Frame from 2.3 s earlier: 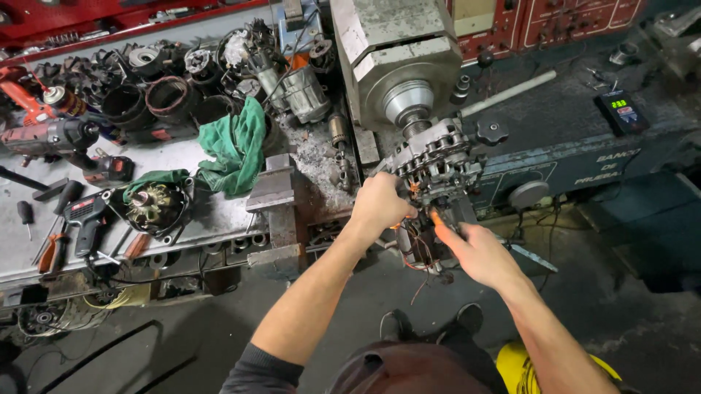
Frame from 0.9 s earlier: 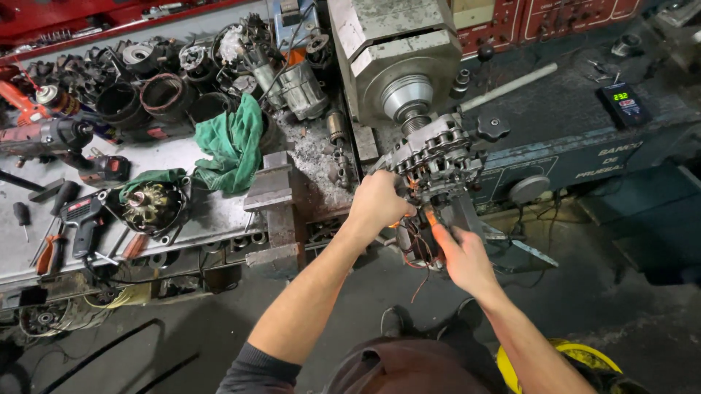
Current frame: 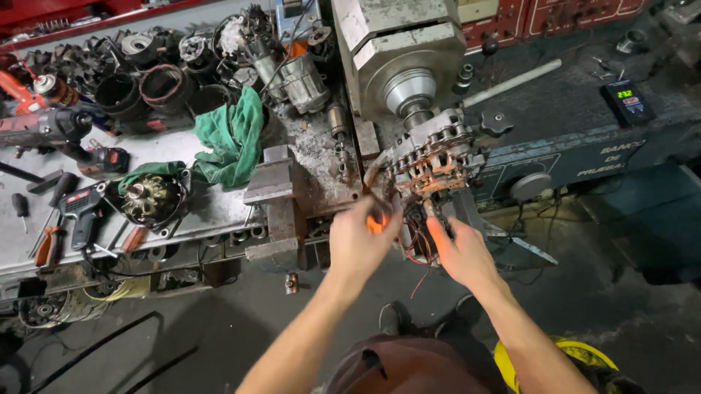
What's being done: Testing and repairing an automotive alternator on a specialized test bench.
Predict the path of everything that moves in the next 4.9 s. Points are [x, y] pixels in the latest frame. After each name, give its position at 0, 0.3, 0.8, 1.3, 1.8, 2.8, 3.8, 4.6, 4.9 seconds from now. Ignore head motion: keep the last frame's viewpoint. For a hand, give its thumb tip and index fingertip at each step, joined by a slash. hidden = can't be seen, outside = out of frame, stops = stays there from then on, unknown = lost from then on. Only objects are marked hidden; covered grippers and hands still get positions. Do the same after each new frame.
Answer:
small amber test lamp with wires: [377, 223] [405, 229] stops
alligator clamp with red cable: [432, 213] [437, 218] [442, 214] [445, 217] [442, 217] [453, 220] stops
black star-shaped clamp knob: [496, 123] [496, 123] [496, 123] [496, 123] [496, 123] [496, 123] [500, 126] [486, 174] [486, 174]
left hand: [400, 215]/[378, 224] [402, 270]/[390, 274] [420, 256]/[440, 244] [408, 258]/[412, 258] [406, 272]/[398, 267] [424, 276]/[427, 263] unknown
right hand: [430, 220]/[439, 246] [452, 220]/[437, 234] [444, 226]/[450, 259] [452, 223]/[448, 253] [444, 222]/[438, 248] [513, 263]/[510, 269] [486, 153]/[492, 111] [547, 202]/[555, 208] [506, 207]/[507, 209]

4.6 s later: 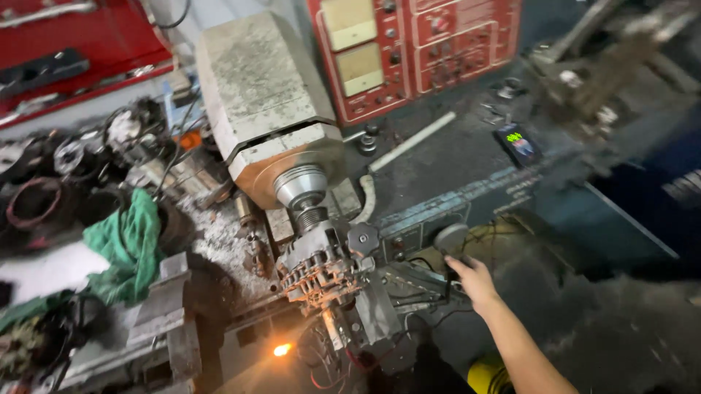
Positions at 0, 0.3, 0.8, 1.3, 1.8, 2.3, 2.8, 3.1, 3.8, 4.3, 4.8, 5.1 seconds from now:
black star-shaped clamp knob: [363, 240] [363, 240] [363, 240] [363, 240] [363, 240] [363, 240] [416, 232] [415, 224] [406, 226] [407, 231] stops
right hand: [443, 257]/[453, 258] [411, 259]/[416, 256] [415, 256]/[411, 270] [429, 246]/[424, 264] [425, 251]/[420, 260] [440, 229]/[431, 217] [416, 252]/[412, 216] [418, 242]/[412, 207] [408, 234]/[401, 199] [408, 239]/[404, 203] [397, 234]/[413, 205] [392, 232]/[392, 191]

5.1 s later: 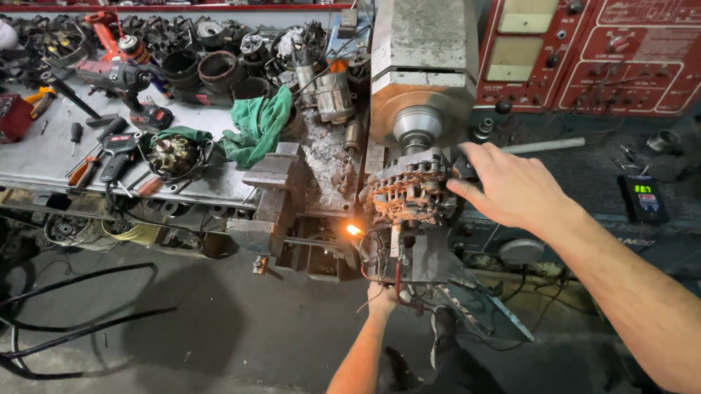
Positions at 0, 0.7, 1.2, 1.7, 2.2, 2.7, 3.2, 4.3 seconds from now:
black star-shaped clamp knob: [466, 167] [496, 167] stops
left hand: [401, 284]/[397, 283] [395, 298]/[390, 298] [398, 309]/[394, 312] [398, 310]/[394, 316] [398, 309]/[398, 299] [393, 308]/[393, 301] [397, 305]/[401, 296] [413, 302]/[409, 307]
right hand: [457, 179]/[469, 148] [471, 234]/[465, 245] [474, 244]/[472, 250] [477, 251]/[470, 252] [467, 248]/[467, 254] [465, 242]/[463, 248] [461, 249]/[461, 250] [479, 236]/[487, 242]

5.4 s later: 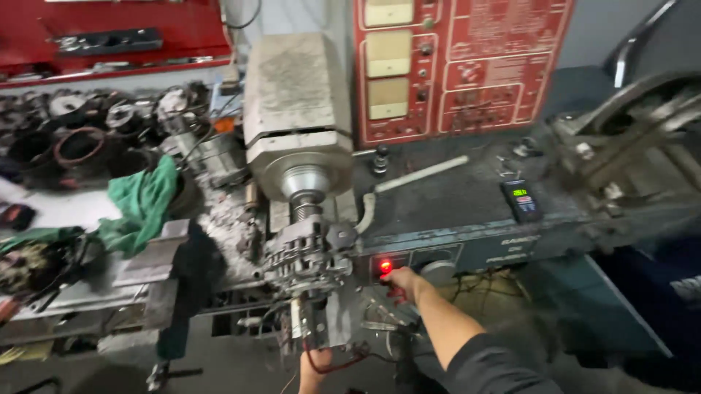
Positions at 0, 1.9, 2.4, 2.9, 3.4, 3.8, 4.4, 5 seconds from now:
black star-shaped clamp knob: [342, 235] [313, 233] [313, 229] [311, 228] [313, 223] [307, 220] [342, 224] [342, 224]
right hand: [382, 280]/[384, 284] [306, 229]/[326, 219] [304, 225]/[324, 217] [303, 224]/[323, 216] [305, 212]/[327, 212] [304, 214]/[330, 203] [389, 262]/[395, 269] [379, 268]/[386, 269]

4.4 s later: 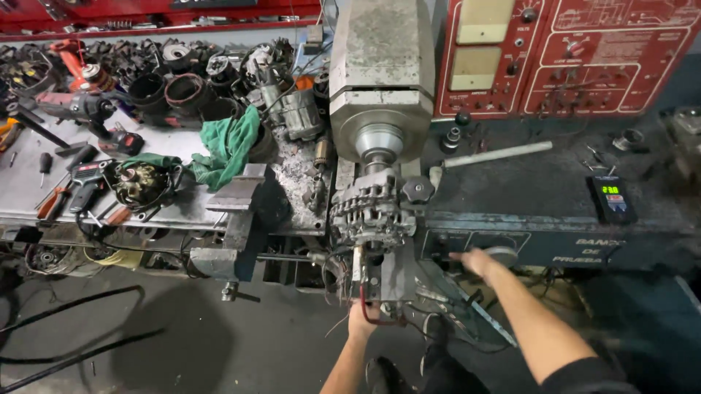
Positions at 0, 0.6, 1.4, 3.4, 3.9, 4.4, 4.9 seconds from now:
black star-shaped clamp knob: [417, 189] [417, 189] [417, 189] [382, 195] [374, 194] [404, 189] [424, 181]
left hand: [376, 304]/[373, 305] [374, 317]/[370, 321] [384, 318]/[379, 320] unknown
right hand: [454, 255]/[459, 264] [442, 260]/[448, 262] [447, 272]/[443, 270] [373, 200]/[385, 188] [365, 198]/[376, 188] [400, 192]/[413, 178] [417, 183]/[435, 171]

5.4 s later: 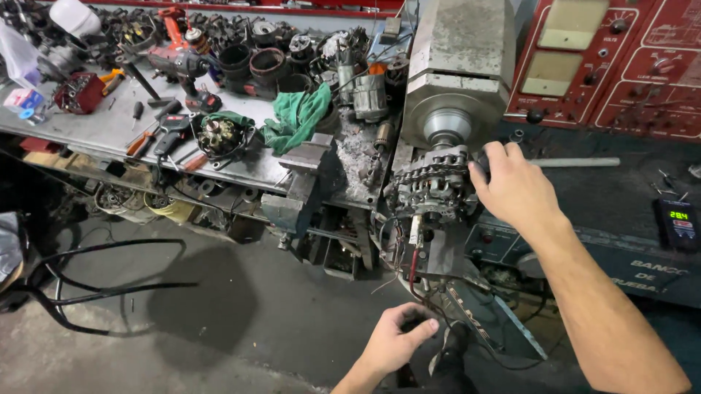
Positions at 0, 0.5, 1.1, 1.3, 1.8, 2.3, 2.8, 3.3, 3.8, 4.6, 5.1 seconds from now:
black star-shaped clamp knob: [486, 164] [483, 162] [465, 173] [458, 181] [455, 177] [460, 162] [462, 164] [465, 165] [471, 169] [460, 171] [456, 168]
stepped steel drive pulley: [448, 127] [448, 127] [448, 127] [448, 127] [448, 127] [448, 127] [448, 127] [448, 127] [448, 127] [409, 126] [411, 127]
left hand: [433, 326]/[435, 324] [438, 323]/[443, 325] [458, 315]/[459, 322] [465, 314]/[463, 320] [490, 331]/[486, 330] [399, 341]/[405, 336] [332, 240]/[332, 251] [339, 231]/[334, 246] [356, 160]/[354, 172] [427, 112]/[418, 135] [428, 112]/[423, 136]
right hand: [475, 170]/[492, 155] [472, 168]/[489, 150] [452, 177]/[469, 157] [446, 187]/[464, 164] [443, 184]/[457, 167] [444, 164]/[457, 157] [447, 166]/[461, 159] [448, 166]/[465, 154] [454, 163]/[475, 159] [439, 166]/[462, 161] [435, 160]/[462, 158]

